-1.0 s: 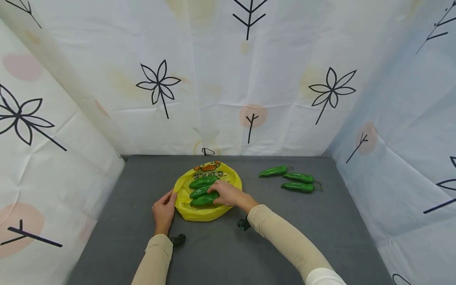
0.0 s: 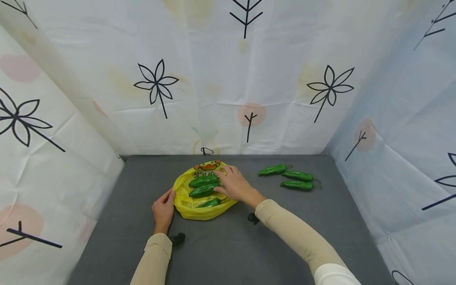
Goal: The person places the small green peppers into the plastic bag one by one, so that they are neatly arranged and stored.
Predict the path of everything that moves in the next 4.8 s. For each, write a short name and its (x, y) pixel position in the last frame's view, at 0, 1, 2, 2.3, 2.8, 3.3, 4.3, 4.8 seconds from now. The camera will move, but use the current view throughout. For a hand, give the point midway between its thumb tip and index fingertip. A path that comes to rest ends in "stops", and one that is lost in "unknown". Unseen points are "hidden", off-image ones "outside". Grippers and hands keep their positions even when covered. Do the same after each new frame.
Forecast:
green pepper: (274, 169) (274, 169) (274, 169) (274, 169) (273, 170) (272, 170) (264, 162) (261, 159)
right hand: (212, 181) (233, 169) (256, 168) (262, 167) (267, 168) (270, 169) (264, 165) (260, 161)

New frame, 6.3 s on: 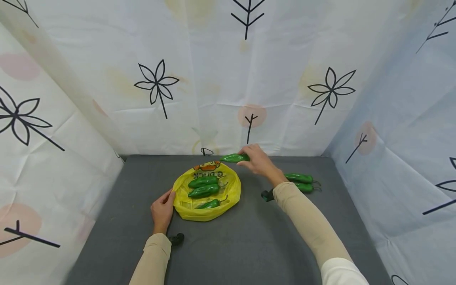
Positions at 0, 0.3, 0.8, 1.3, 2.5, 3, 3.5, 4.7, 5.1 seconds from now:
green pepper: (236, 158) (230, 158) (218, 164) (207, 170) (199, 181) stops
right hand: (237, 160) (231, 162) (219, 165) (210, 171) (204, 181) (203, 182) (203, 182) (217, 171) (226, 170)

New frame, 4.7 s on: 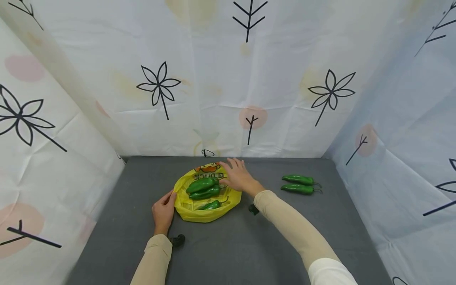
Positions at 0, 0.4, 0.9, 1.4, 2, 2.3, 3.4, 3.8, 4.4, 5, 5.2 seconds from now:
green pepper: (299, 188) (299, 188) (299, 188) (299, 188) (299, 188) (299, 188) (299, 188) (298, 189) (292, 187) (285, 183) (283, 183)
right hand: (218, 172) (227, 171) (238, 170) (250, 173) (264, 177) (272, 180) (291, 186) (294, 189) (289, 188) (281, 184) (278, 185)

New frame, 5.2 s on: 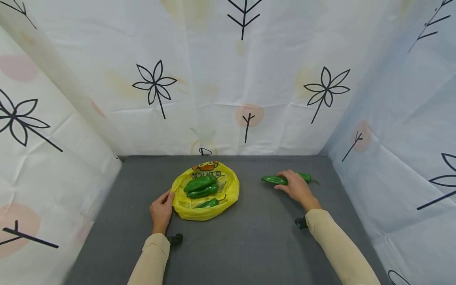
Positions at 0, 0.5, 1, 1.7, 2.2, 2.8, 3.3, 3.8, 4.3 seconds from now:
green pepper: (280, 180) (273, 177) (264, 173) (252, 172) (242, 172) (231, 176) (220, 182) (210, 189) (204, 197)
right hand: (276, 182) (269, 178) (263, 174) (253, 175) (246, 174) (236, 179) (223, 182) (214, 189) (209, 197)

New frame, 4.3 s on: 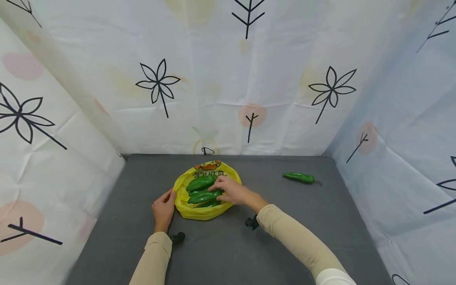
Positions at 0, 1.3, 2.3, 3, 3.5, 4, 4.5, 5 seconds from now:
right hand: (211, 197) (211, 195) (224, 177) (243, 172) (256, 171) (275, 171) (291, 174) (295, 177)

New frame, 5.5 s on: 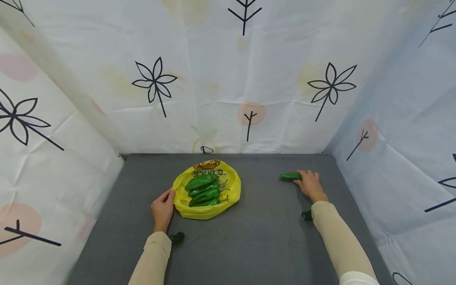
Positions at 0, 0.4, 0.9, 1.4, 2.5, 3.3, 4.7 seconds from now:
green pepper: (296, 177) (295, 175) (287, 174) (276, 170) (241, 166) (222, 169) (203, 186)
right hand: (295, 177) (294, 175) (285, 175) (276, 170) (244, 169) (227, 170) (205, 186)

